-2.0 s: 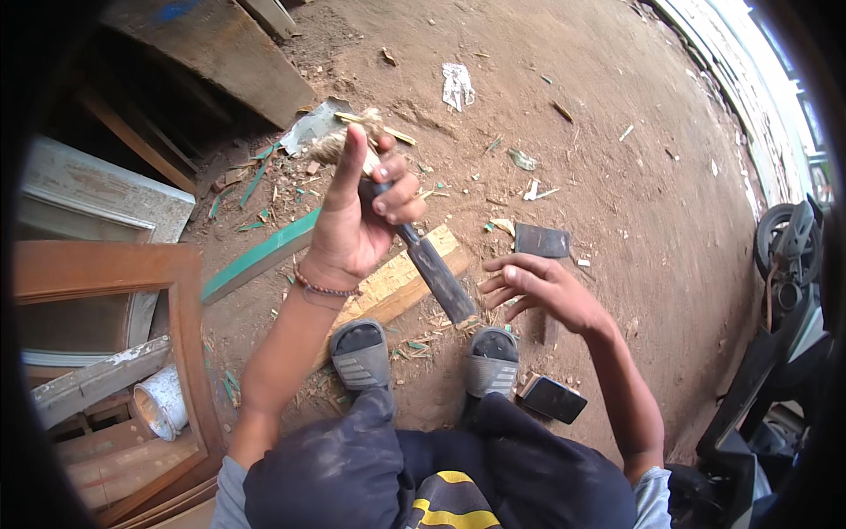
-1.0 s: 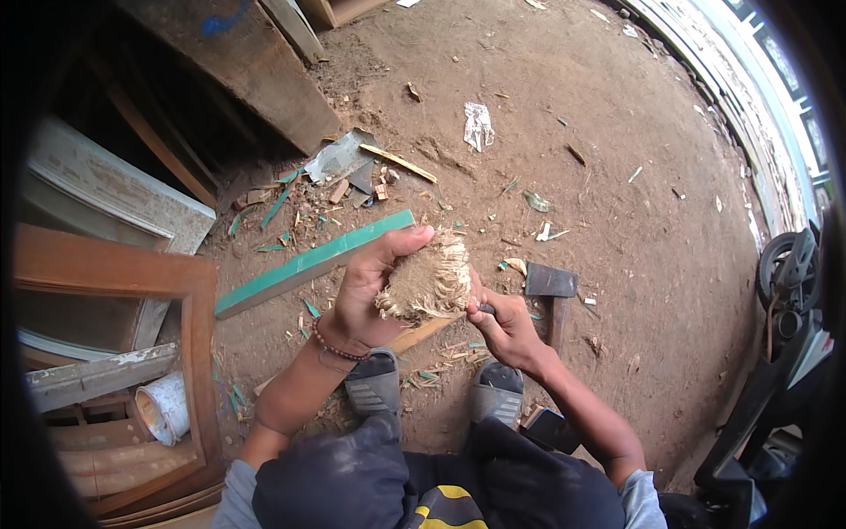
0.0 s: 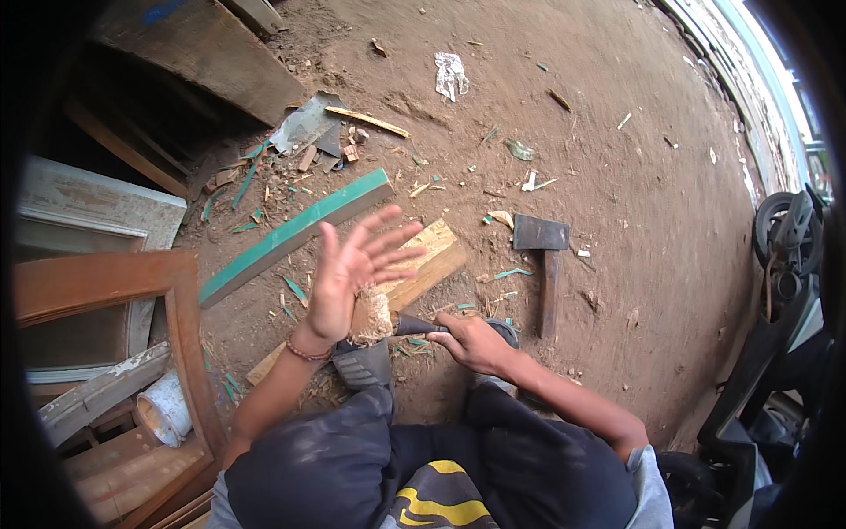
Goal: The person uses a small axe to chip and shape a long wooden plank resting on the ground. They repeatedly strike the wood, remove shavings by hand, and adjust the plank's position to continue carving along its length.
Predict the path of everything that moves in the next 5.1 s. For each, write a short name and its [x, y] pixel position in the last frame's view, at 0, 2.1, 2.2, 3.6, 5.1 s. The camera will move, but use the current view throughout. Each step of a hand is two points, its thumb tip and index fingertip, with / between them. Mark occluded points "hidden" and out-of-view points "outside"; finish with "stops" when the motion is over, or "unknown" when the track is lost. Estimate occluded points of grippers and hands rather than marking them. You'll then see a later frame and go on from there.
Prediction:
chisel with frayed wooden handle: [399, 324] [408, 216] [408, 217] [405, 222] [201, 408]
small axe: [549, 262] [557, 270] [558, 268] [515, 273] [506, 279]
chipped wooden plank with green side: [373, 299] [373, 299] [373, 299] [373, 299] [342, 316]
left hand: [304, 215]/[391, 202] [433, 206]/[431, 218] [435, 211]/[435, 212] [436, 219]/[438, 208] [203, 375]/[205, 391]
right hand: [427, 335]/[440, 329] [539, 268]/[542, 272] [540, 271]/[543, 275] [507, 272]/[497, 277] [420, 305]/[383, 255]

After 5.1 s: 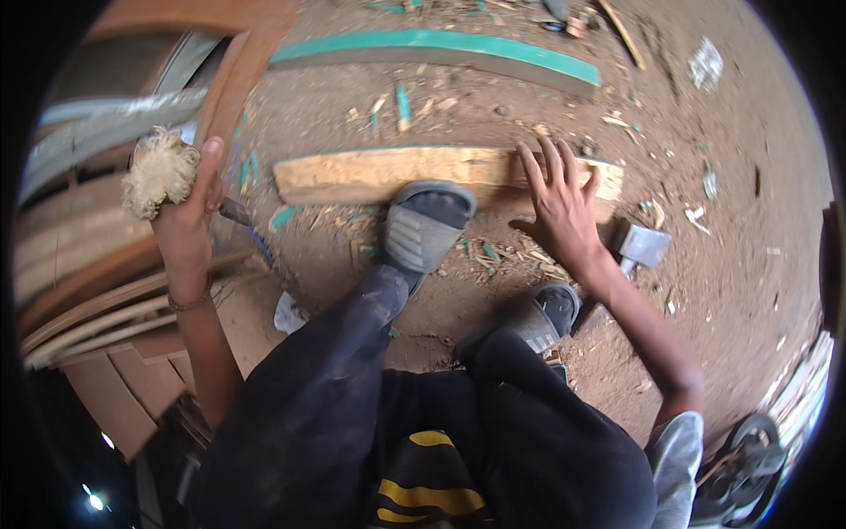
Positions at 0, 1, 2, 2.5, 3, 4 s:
chisel with frayed wooden handle: [192, 193] [332, 155] [317, 240] [326, 198] [340, 171] [336, 160]
chipped wooden plank with green side: [449, 175] [469, 163] [439, 189] [440, 162] [458, 164] [511, 156]
left hand: [219, 148]/[210, 171] [350, 167]/[340, 141] [331, 230]/[324, 197] [348, 200]/[335, 163] [357, 182]/[344, 159] [342, 190]/[334, 149]
right hand: [524, 221]/[536, 147] [565, 208]/[588, 130] [591, 202]/[580, 157] [547, 205]/[569, 138] [521, 201]/[529, 139] [590, 168]/[581, 141]

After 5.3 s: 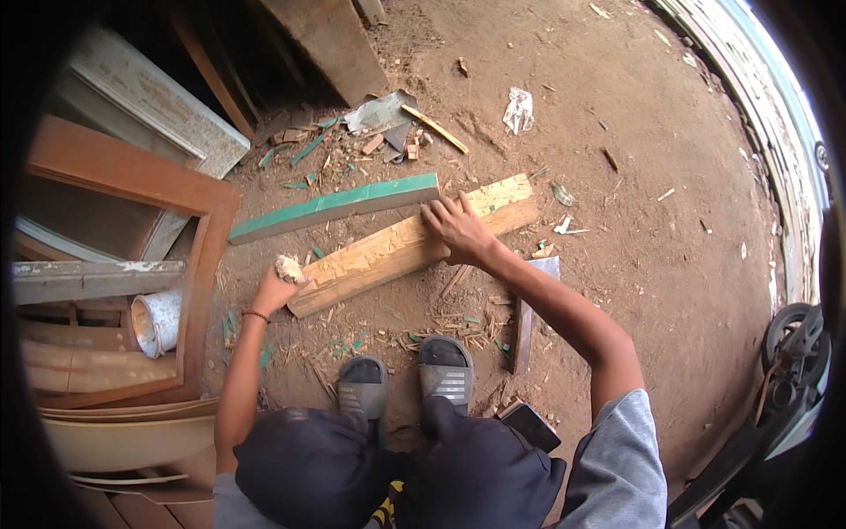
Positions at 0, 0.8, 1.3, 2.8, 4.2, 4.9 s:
chisel with frayed wooden handle: [288, 272] [335, 244] [350, 245] [296, 253] [333, 298] [300, 265]
chipped wooden plank with green side: [412, 246] [465, 241] [463, 243] [469, 244] [457, 242] [438, 238]
left hand: [311, 283]/[285, 268] [352, 252]/[345, 235] [362, 260]/[348, 239] [326, 251]/[314, 255] [356, 292]/[350, 299] [319, 265]/[309, 266]
right hand: [446, 260]/[423, 204] [541, 272]/[570, 252] [524, 320]/[545, 314] [433, 282]/[428, 247] [595, 213]/[602, 228] [557, 194]/[583, 193]

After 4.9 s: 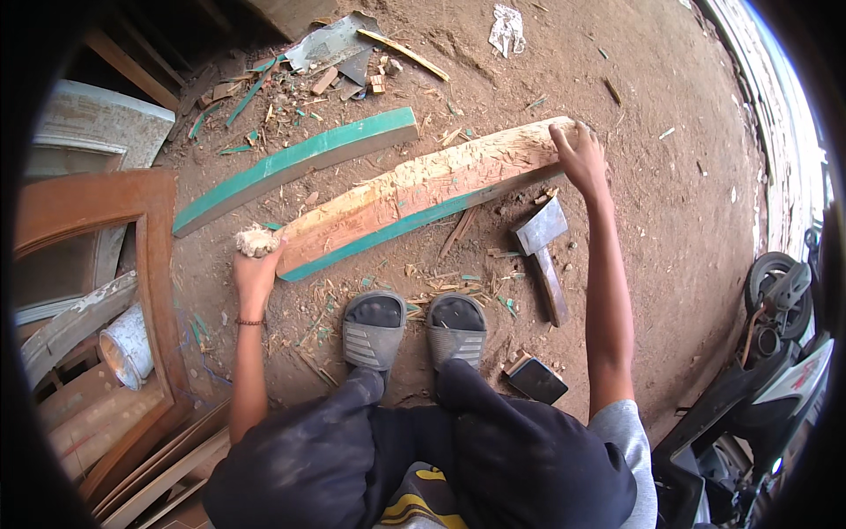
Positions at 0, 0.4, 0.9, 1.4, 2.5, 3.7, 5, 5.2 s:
chisel with frayed wooden handle: [258, 243] [260, 253] [248, 280] [230, 253] [250, 268] [239, 242] [252, 261] [256, 269]
small axe: [542, 254] [542, 254] [542, 254] [542, 254] [542, 254] [536, 272] [502, 299] [503, 296]
chipped wooden plank with green side: [423, 189] [428, 189] [436, 223] [422, 175] [425, 212] [408, 218] stops
left hand: [280, 239]/[269, 241] [286, 245]/[274, 251] [277, 267]/[268, 282] [259, 236]/[250, 251] [275, 254]/[270, 264] [252, 220]/[249, 231] [251, 229]/[265, 261] [254, 234]/[268, 265]
right hand: [556, 126]/[581, 125] [558, 133]/[586, 127] [589, 139]/[590, 160] [565, 126]/[579, 141] [580, 169]/[590, 175] [523, 281]/[528, 282] [507, 288]/[490, 292] [507, 287]/[490, 289]

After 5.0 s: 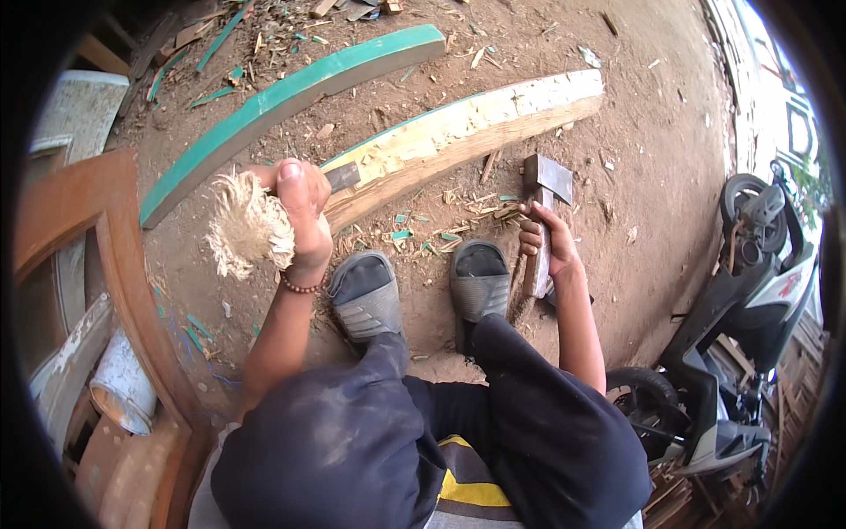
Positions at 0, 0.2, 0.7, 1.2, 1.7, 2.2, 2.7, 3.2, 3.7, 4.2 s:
chisel with frayed wooden handle: [282, 206] [290, 216] [310, 196] [297, 195] [296, 195] [243, 211] [268, 178] [382, 80] [375, 107] [435, 99]
small axe: [545, 212] [544, 208] [543, 205] [544, 206] [546, 208] [526, 213] [523, 214] stops
left hand: [277, 162]/[297, 204] [284, 167]/[304, 208] [318, 147]/[326, 183] [305, 142]/[313, 170] [301, 145]/[313, 176] [207, 166]/[235, 207] [257, 123]/[268, 175] [434, 29]/[398, 68] [435, 96]/[426, 97] [473, 101]/[470, 98]
right hand: [537, 202]/[520, 208] [537, 202]/[519, 206] [533, 201]/[518, 206] [545, 207]/[530, 206] [532, 210]/[530, 218] [513, 221]/[510, 227] [508, 223]/[509, 232] [506, 226]/[508, 236] [505, 227]/[504, 235] [498, 226]/[503, 237]

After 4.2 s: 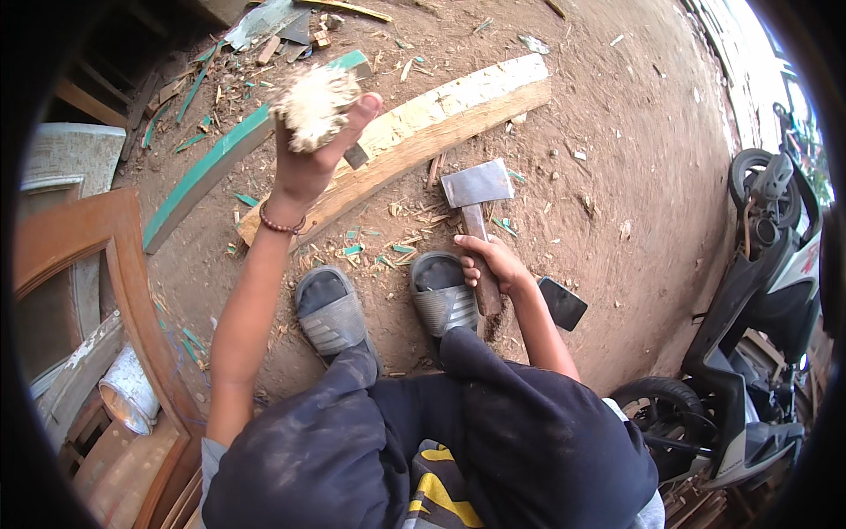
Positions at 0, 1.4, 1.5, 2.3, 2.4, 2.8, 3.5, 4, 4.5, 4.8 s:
chisel with frayed wooden handle: [330, 122] [279, 159] [247, 156] [205, 218] [214, 222] [217, 232] [249, 202] [260, 185] [214, 202] [230, 247]
small axe: [475, 222] [480, 222] [483, 222] [344, 139] [353, 142] [364, 145] [366, 155] [369, 155] [365, 162] [366, 162]
left hand: [367, 114]/[365, 112] [314, 127]/[320, 144] [268, 117]/[267, 138] [195, 165]/[195, 179] [203, 174]/[202, 180] [212, 210]/[217, 206] [245, 155]/[247, 162] [263, 141]/[265, 148] [220, 187]/[224, 194] [241, 244]/[235, 247]
right hand: [458, 239]/[466, 250] [464, 239]/[469, 246] [467, 236]/[475, 244] [346, 157]/[370, 149] [352, 162]/[376, 153] [375, 163]/[388, 150] [376, 177]/[388, 167] [375, 177]/[388, 170] [371, 188]/[385, 176] [367, 187]/[383, 179]

